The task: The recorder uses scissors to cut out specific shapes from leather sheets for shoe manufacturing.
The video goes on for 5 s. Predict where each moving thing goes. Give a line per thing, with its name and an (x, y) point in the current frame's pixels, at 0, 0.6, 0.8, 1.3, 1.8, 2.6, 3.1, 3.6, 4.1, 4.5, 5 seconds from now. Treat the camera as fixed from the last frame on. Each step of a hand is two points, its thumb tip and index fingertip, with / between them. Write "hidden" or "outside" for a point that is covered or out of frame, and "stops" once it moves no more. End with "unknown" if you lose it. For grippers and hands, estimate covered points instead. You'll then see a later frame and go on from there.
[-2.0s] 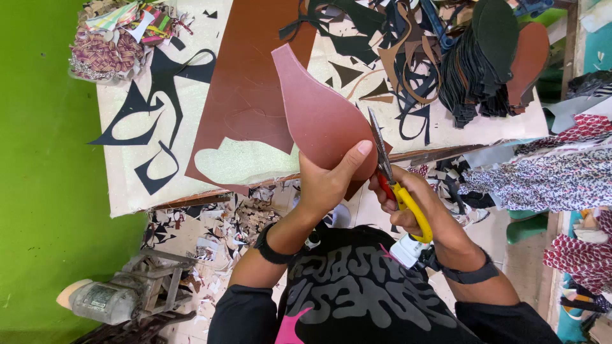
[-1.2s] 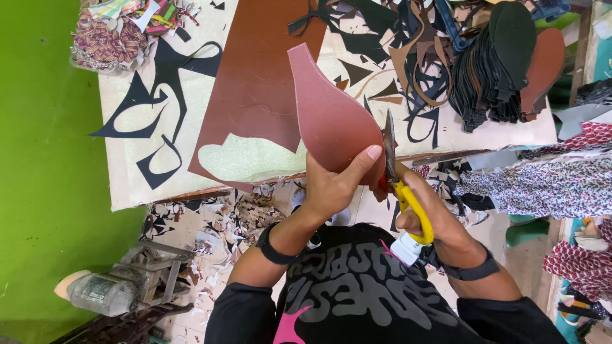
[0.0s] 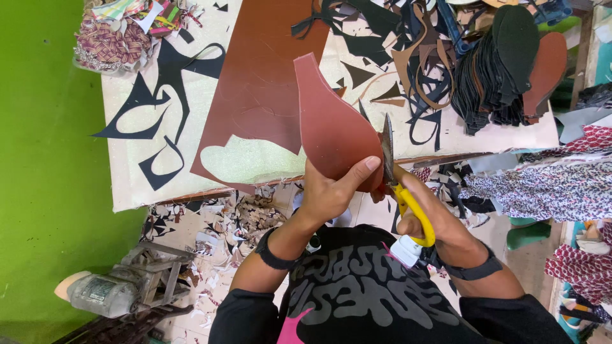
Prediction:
scissors with red and yellow handles: (393, 182) (384, 172) (372, 163) (330, 148) (290, 133) (286, 136) (287, 136) (286, 138) (293, 140) (333, 98) (335, 123)
brown teardrop-shaped leather piece: (336, 131) (326, 124) (311, 112) (253, 91) (228, 116) (219, 122) (216, 122) (231, 128) (233, 126) (239, 105) (234, 111)
left hand: (372, 160)/(371, 153) (361, 156)/(357, 146) (345, 142)/(344, 141) (281, 112)/(284, 105) (267, 132)/(260, 115) (261, 137)/(248, 123) (260, 143)/(249, 127) (271, 145)/(264, 129) (276, 143)/(271, 125) (264, 117)/(257, 102) (249, 118)/(247, 110)
right hand: (401, 233)/(373, 174) (389, 211)/(362, 175) (369, 201)/(355, 167) (313, 195)/(327, 132) (272, 187)/(302, 110) (269, 186)/(311, 121) (272, 187)/(311, 118) (271, 204)/(302, 120) (276, 190)/(309, 136) (319, 122)/(328, 125) (342, 137)/(353, 127)

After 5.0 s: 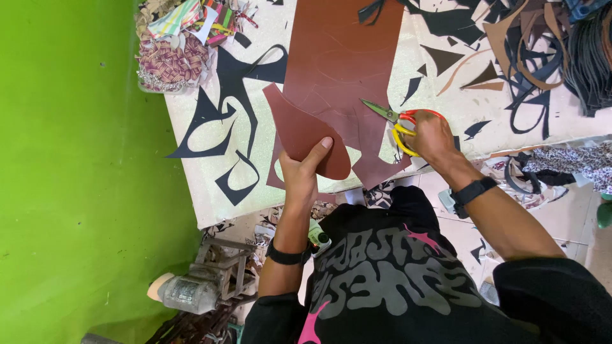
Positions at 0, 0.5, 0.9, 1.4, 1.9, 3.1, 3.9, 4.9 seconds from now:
scissors with red and yellow handles: (396, 119) (403, 120) (427, 130) (431, 146) (425, 158) (382, 184) (385, 177) (387, 186)
brown teardrop-shaped leather piece: (308, 135) (306, 131) (317, 124) (315, 129) (310, 133) (316, 169) (313, 167) (317, 171)
left hand: (326, 142)/(320, 131) (321, 139)/(318, 130) (332, 135)/(330, 126) (331, 140)/(332, 131) (340, 151)/(332, 136) (349, 182)/(337, 173) stops
right hand: (405, 135)/(417, 123) (402, 142)/(400, 128) (414, 156)/(418, 133) (416, 171)/(432, 137) (412, 182)/(425, 151) (378, 217)/(407, 157) (382, 214)/(409, 164) (380, 224)/(412, 161)

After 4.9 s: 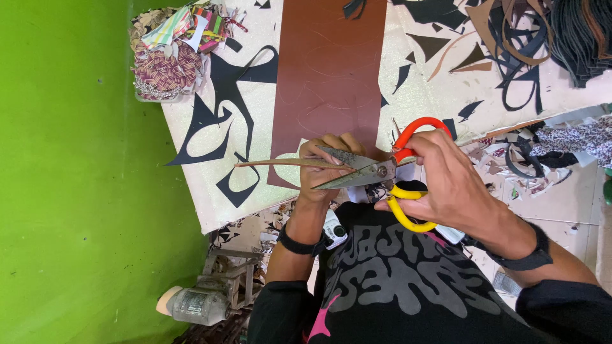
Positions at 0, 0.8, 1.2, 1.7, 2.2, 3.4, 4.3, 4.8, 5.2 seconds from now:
scissors with red and yellow handles: (384, 172) (409, 158) (386, 166) (388, 169) (382, 162) (399, 153) (392, 160) (397, 162) (412, 151)
brown teardrop-shaped leather piece: (314, 163) (312, 162) (315, 161) (316, 159) (312, 153) (325, 136) (330, 147) (330, 137) (332, 136)
left hand: (350, 171)/(337, 165) (348, 172)/(335, 164) (352, 168)/(342, 163) (352, 169)/(338, 162) (345, 165)/(333, 151) (348, 140)/(343, 129) (356, 157)/(350, 142) (351, 144)/(345, 129) (352, 142)/(347, 129)
right hand: (381, 211)/(406, 143) (394, 201)/(415, 144) (387, 210)/(409, 138) (384, 206)/(415, 138) (376, 204)/(406, 144) (393, 201)/(409, 139) (387, 211)/(410, 145) (396, 211)/(397, 151) (421, 205)/(400, 153)

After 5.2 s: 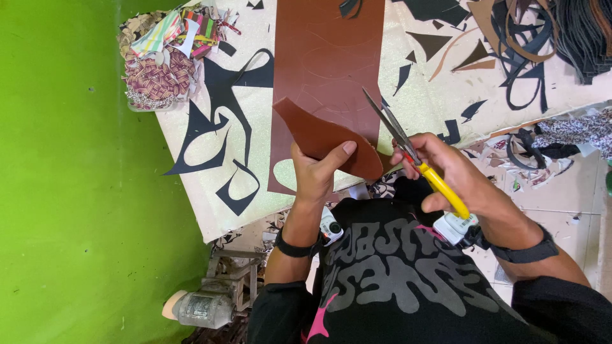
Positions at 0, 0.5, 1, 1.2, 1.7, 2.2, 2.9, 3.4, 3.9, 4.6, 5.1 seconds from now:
scissors with red and yellow handles: (411, 153) (401, 160) (396, 150) (394, 152) (390, 157) (392, 158) (412, 152) (402, 159) (396, 158) (402, 157) (400, 151)
brown teardrop-shaped leather piece: (329, 140) (331, 136) (323, 141) (324, 141) (318, 148) (320, 147) (333, 138) (339, 132) (338, 134) (342, 145) (342, 143)
left hand: (350, 146)/(344, 132) (353, 144)/(349, 137) (342, 147)/(342, 138) (342, 147)/(342, 140) (348, 159)/(342, 145) (351, 156)/(347, 142) (358, 144)/(355, 137) (360, 138)/(356, 131) (357, 137)/(354, 134) (341, 137)/(345, 134) (348, 146)/(344, 136)
right hand: (421, 209)/(400, 154) (464, 197)/(386, 185) (392, 211)/(406, 132) (389, 212)/(410, 134) (385, 216)/(412, 138) (385, 220)/(421, 143) (417, 216)/(407, 146) (426, 203)/(387, 165) (409, 209)/(391, 169) (412, 206)/(393, 166) (394, 208)/(416, 132)

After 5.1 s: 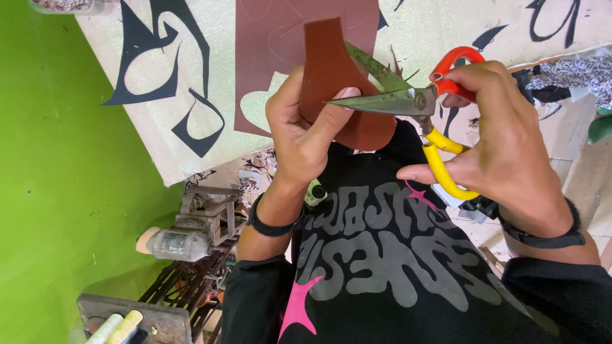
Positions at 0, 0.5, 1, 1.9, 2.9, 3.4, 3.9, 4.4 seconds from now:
scissors with red and yellow handles: (421, 103) (406, 109) (408, 106) (402, 109) (410, 124) stops
brown teardrop-shaped leather piece: (341, 90) (335, 90) (334, 93) (347, 101) (361, 100) (374, 105) (381, 133) (382, 142)
left hand: (350, 96)/(345, 79) (346, 102)/(343, 86) (346, 100)/(341, 79) (346, 100)/(346, 84) (358, 86)/(359, 75) (363, 75)/(375, 58) (371, 76)/(385, 85) (374, 79)/(389, 91)
right hand: (403, 178)/(451, 76) (386, 182)/(445, 88) (386, 175)/(452, 90) (384, 184)/(439, 92) (389, 188)/(422, 111) (423, 179)/(400, 126) (428, 189)/(378, 109) (447, 190)/(379, 98)

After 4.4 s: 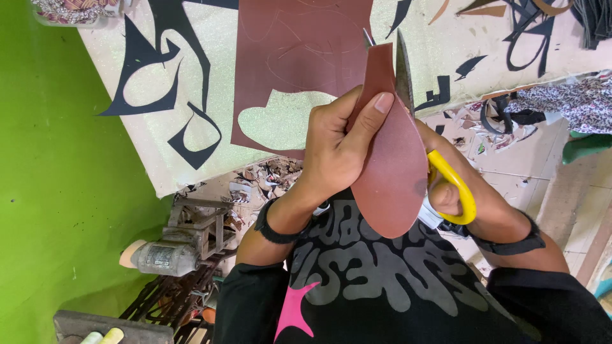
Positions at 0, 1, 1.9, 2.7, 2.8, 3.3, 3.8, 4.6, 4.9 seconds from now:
scissors with red and yellow handles: (416, 139) (412, 137) (404, 130) (401, 119) (401, 116) (432, 77) (420, 133) (423, 136) (426, 139)
brown teardrop-shaped leather piece: (390, 155) (386, 158) (379, 172) (373, 181) (373, 180) (369, 162) (351, 131) (370, 141) (363, 137)
left hand: (386, 99)/(396, 110) (369, 84)/(364, 114) (362, 93)/(351, 121) (356, 101)/(351, 126) (359, 103)/(351, 127) (343, 101)/(338, 124) (336, 105)/(333, 94) (368, 133)/(340, 109) (367, 130)/(340, 106)
right hand: (454, 199)/(383, 116) (445, 198)/(378, 112) (444, 186)/(375, 120) (427, 175)/(373, 117) (423, 168)/(374, 119) (440, 120)/(409, 90) (425, 193)/(408, 132) (401, 204)/(467, 116) (407, 208)/(477, 118)

